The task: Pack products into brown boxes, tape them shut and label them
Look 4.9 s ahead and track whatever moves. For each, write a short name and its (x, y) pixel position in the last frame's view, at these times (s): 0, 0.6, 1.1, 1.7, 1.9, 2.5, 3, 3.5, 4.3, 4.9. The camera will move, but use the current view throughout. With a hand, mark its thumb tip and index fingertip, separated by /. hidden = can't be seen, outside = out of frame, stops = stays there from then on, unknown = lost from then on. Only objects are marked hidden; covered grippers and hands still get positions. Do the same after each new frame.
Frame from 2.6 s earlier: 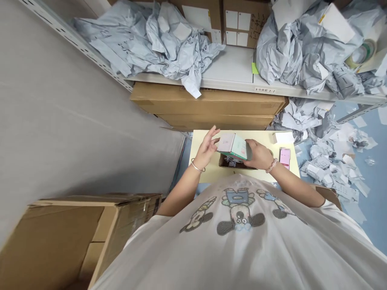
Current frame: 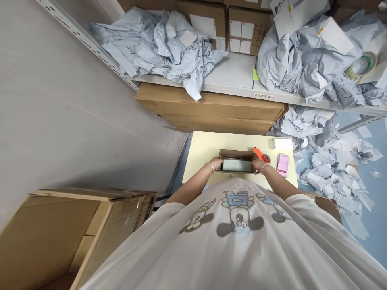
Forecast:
orange and blue tape dispenser: (261, 155) (261, 155) (261, 155) (261, 155) (261, 155) (261, 155) (261, 155) (261, 155) (262, 154) (250, 157)

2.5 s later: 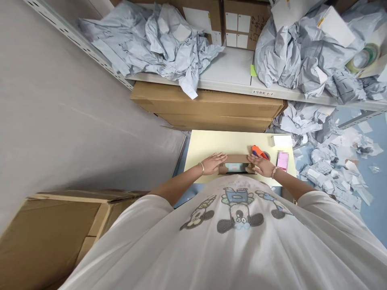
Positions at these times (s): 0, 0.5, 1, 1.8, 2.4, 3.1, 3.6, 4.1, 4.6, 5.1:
small brown cardboard box: (236, 164) (236, 163) (236, 164) (239, 164) (236, 164) (230, 169) (228, 169) (228, 169) (228, 169) (234, 166)
orange and blue tape dispenser: (260, 153) (260, 153) (260, 153) (262, 152) (247, 157) (198, 172) (191, 173) (188, 172) (197, 168) (200, 167)
left hand: (221, 166)/(228, 158) (223, 172)/(224, 159) (225, 164)/(225, 158) (223, 167)/(226, 158) (223, 163)/(227, 157) (225, 164)/(225, 160) (216, 159)/(217, 160) (215, 157)/(215, 161) (215, 161)/(217, 164) (224, 162)/(221, 160)
right hand: (252, 169)/(246, 158) (248, 172)/(247, 159) (246, 164)/(247, 159) (255, 158)/(257, 157) (258, 144)/(262, 155) (229, 149)/(239, 159) (223, 149)/(235, 160) (222, 152)/(232, 160) (231, 153)/(244, 160) (230, 151)/(243, 158)

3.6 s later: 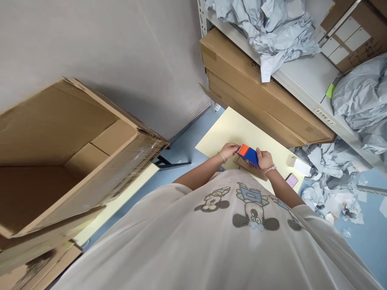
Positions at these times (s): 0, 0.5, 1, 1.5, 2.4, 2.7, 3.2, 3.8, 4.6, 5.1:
small brown cardboard box: (247, 166) (247, 166) (247, 166) (251, 165) (256, 167) (258, 165) (258, 166) (253, 163) stops
orange and blue tape dispenser: (249, 155) (247, 154) (256, 159) (256, 159) (269, 166) (285, 181) (279, 178) (278, 177) (279, 177) (289, 179)
left hand: (240, 148)/(241, 150) (238, 146)/(237, 149) (235, 149)/(235, 152) (240, 154)/(238, 151) (240, 170)/(251, 150) (240, 170)/(250, 150) (239, 169)/(249, 149) (258, 182)/(269, 171) (258, 180)/(268, 164) (258, 180)/(268, 165)
right hand: (256, 145)/(258, 160) (251, 147)/(256, 159) (262, 154)/(267, 166) (261, 151)/(267, 164) (270, 160)/(273, 171) (290, 177)/(290, 185) (280, 174)/(282, 180) (277, 170)/(279, 176) (276, 170)/(275, 171) (270, 167)/(270, 166)

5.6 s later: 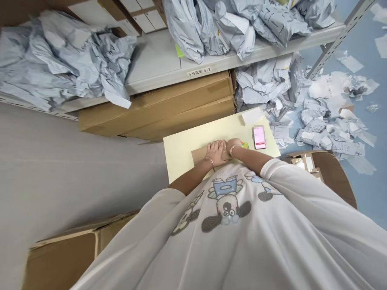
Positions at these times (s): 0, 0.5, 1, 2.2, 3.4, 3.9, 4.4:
orange and blue tape dispenser: (246, 145) (250, 150) (253, 152) (243, 155) (259, 166) (258, 171) (256, 171)
left hand: (228, 162)/(223, 141) (224, 163)/(225, 147) (206, 146)/(209, 138) (233, 145)/(231, 147) unknown

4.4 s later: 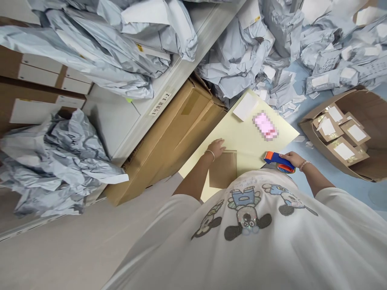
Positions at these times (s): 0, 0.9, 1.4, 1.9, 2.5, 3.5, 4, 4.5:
small brown cardboard box: (223, 168) (222, 160) (224, 161) (221, 168) (227, 168) (227, 154) (229, 157) (230, 157)
orange and blue tape dispenser: (279, 162) (265, 169) (244, 185) (248, 174) (253, 162) (242, 177) (257, 167) (264, 164)
left hand: (226, 149)/(224, 141) (229, 150)/(216, 134) (227, 150)/(216, 133) (220, 152)/(203, 148) (234, 173)/(232, 147) (232, 144)/(214, 129) (222, 164)/(221, 144) (226, 168)/(233, 143)
right hand: (277, 154)/(286, 163) (269, 161)/(266, 166) (244, 177)/(245, 181) unknown

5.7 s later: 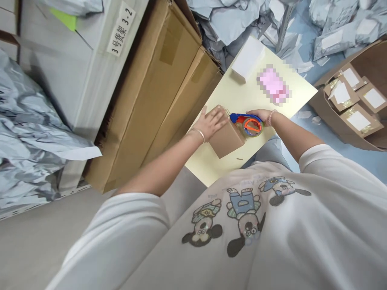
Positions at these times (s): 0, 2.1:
small brown cardboard box: (223, 133) (218, 139)
orange and blue tape dispenser: (248, 123) (248, 102)
left hand: (221, 141)/(228, 119) (228, 141)/(202, 144)
right hand: (246, 113)/(245, 118) (230, 135)/(222, 122)

